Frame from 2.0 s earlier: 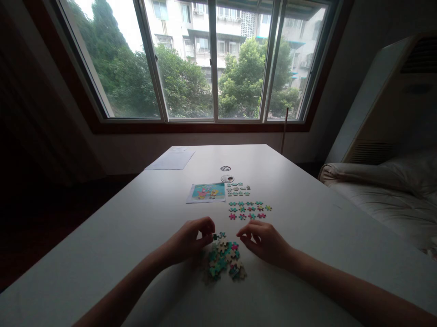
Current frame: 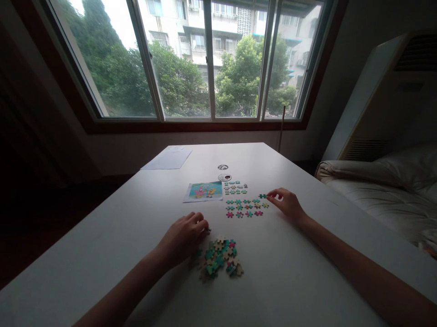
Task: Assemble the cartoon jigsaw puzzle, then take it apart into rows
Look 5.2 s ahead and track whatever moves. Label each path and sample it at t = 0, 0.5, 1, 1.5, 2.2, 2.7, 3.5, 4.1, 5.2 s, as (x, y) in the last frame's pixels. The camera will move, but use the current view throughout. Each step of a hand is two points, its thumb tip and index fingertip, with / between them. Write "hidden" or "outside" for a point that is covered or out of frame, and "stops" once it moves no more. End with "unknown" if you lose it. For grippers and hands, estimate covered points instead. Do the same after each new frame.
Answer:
teal patterned jigsaw piece: (208, 232) hidden hidden hidden (202, 236) (228, 237) (239, 219) (256, 200) (273, 204)
left hand: (205, 230)/(208, 231) (201, 230)/(213, 227) (202, 231)/(207, 230) (202, 230)/(207, 229) (199, 239)/(201, 235) (227, 240)/(223, 237) (220, 234)/(218, 234) (212, 233)/(213, 237) (213, 235)/(219, 235)
right hand: (267, 198)/(268, 198) (271, 200)/(270, 199) (269, 200)/(266, 200) (250, 220)/(247, 221) (243, 234)/(240, 236) (236, 243)/(232, 239) (247, 220)/(246, 221) (262, 202)/(261, 201) (275, 203)/(272, 202)

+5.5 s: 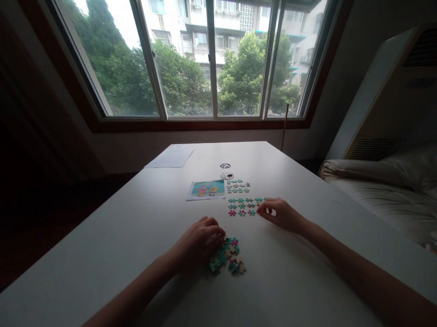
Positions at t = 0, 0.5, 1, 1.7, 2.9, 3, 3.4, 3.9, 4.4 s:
pink and blue jigsaw piece: hidden (230, 230) (234, 233) (260, 201) (271, 210) stops
pile of loose jigsaw pieces: (226, 256) (226, 256) (226, 256) (226, 256) (232, 249) (232, 249) (232, 247) (234, 244) (234, 244)
left hand: (223, 238)/(228, 238) (228, 227)/(229, 234) (232, 229)/(233, 235) (214, 223)/(217, 227) (222, 259)/(225, 244) (223, 257)/(225, 244) (224, 256)/(226, 246) (225, 247)/(228, 243) (227, 237)/(226, 237)
right hand: (261, 214)/(258, 216) (241, 234)/(237, 228) (240, 234)/(240, 234) (266, 203)/(266, 203) (240, 259)/(236, 237) (238, 260)/(235, 241) (241, 256)/(237, 244) (240, 255)/(236, 242) (239, 240)/(234, 237)

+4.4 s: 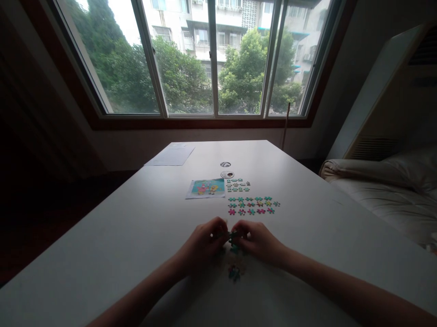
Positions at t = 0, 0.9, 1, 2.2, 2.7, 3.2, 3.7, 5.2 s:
pile of loose jigsaw pieces: (233, 245) (234, 262) stops
teal and red jigsaw piece: hidden hidden hidden (229, 227) (241, 209) (256, 203) (285, 212) (283, 210)
pale green jigsaw edge piece: hidden (221, 221) (221, 221) (221, 221) (221, 221) hidden hidden (232, 232)
left hand: (226, 237)/(225, 237) (224, 237)/(222, 242) (225, 236)/(224, 242) (225, 228)/(225, 234) (219, 229)/(225, 226) (208, 226)/(217, 226) (209, 227)/(212, 224) (230, 229)/(225, 241)
right hand: (238, 241)/(233, 238) (237, 232)/(231, 230) (238, 229)/(230, 224) (237, 230)/(237, 229) (250, 211)/(250, 212) (262, 204)/(262, 206) (289, 211)/(289, 212) (240, 235)/(239, 235)

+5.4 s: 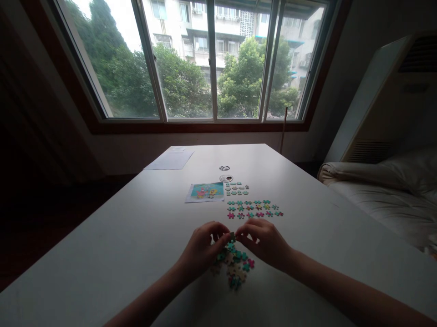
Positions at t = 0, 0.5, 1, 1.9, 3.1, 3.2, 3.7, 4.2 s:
pale green jigsaw edge piece: (231, 236) (233, 235) (235, 239) (232, 235) (251, 201) (251, 194) (251, 185) (249, 185)
left hand: (230, 235)/(229, 239) (229, 236)/(227, 240) (232, 240)/(232, 243) (230, 238)/(229, 243) (218, 242)/(220, 244) (218, 242)/(219, 245) (216, 242)/(216, 243) (213, 247)/(216, 246)
right hand: (239, 238)/(239, 238) (237, 247)/(237, 245) (238, 248)/(239, 247) (239, 236)/(239, 236) (257, 203)/(257, 203) (256, 196)/(256, 196) (254, 186)/(254, 186) (252, 185)/(252, 185)

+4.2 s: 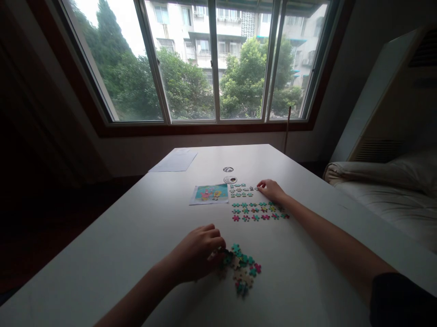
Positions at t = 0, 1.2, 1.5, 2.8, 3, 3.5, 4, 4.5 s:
green jigsaw edge piece: hidden (242, 255) (242, 250) (260, 220) (262, 214) (261, 216) (250, 196) (249, 184)
left hand: (222, 255)/(225, 254) (233, 253)/(235, 258) (236, 259)/(239, 255) (228, 244)/(229, 250) (228, 244)/(228, 250) (232, 254)/(238, 253) (235, 261)/(242, 255) (233, 254)/(239, 253)
right hand: (259, 188)/(258, 188) (247, 252)/(248, 257) (249, 249)/(248, 253) (268, 224)/(266, 223) (271, 217)/(268, 217) (269, 217)/(267, 216) (257, 197)/(256, 197) (253, 183)/(253, 183)

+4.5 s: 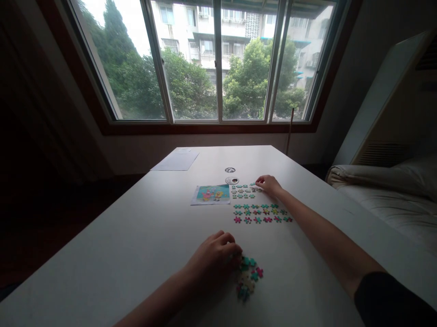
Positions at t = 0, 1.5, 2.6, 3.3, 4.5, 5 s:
green jigsaw edge piece: hidden (250, 243) (267, 217) (270, 192) stops
dark green jigsaw piece: hidden hidden hidden hidden (218, 245) (231, 233)
left hand: (238, 257)/(243, 257) (244, 243)/(239, 251) (221, 245)/(220, 250) (214, 241)/(215, 247) (212, 245)/(216, 244) (234, 238)/(232, 237)
right hand: (257, 184)/(257, 184) (252, 255)/(252, 241) (270, 221)/(269, 214) (272, 194)/(273, 191) (269, 201)/(266, 199) (251, 237)/(249, 235)

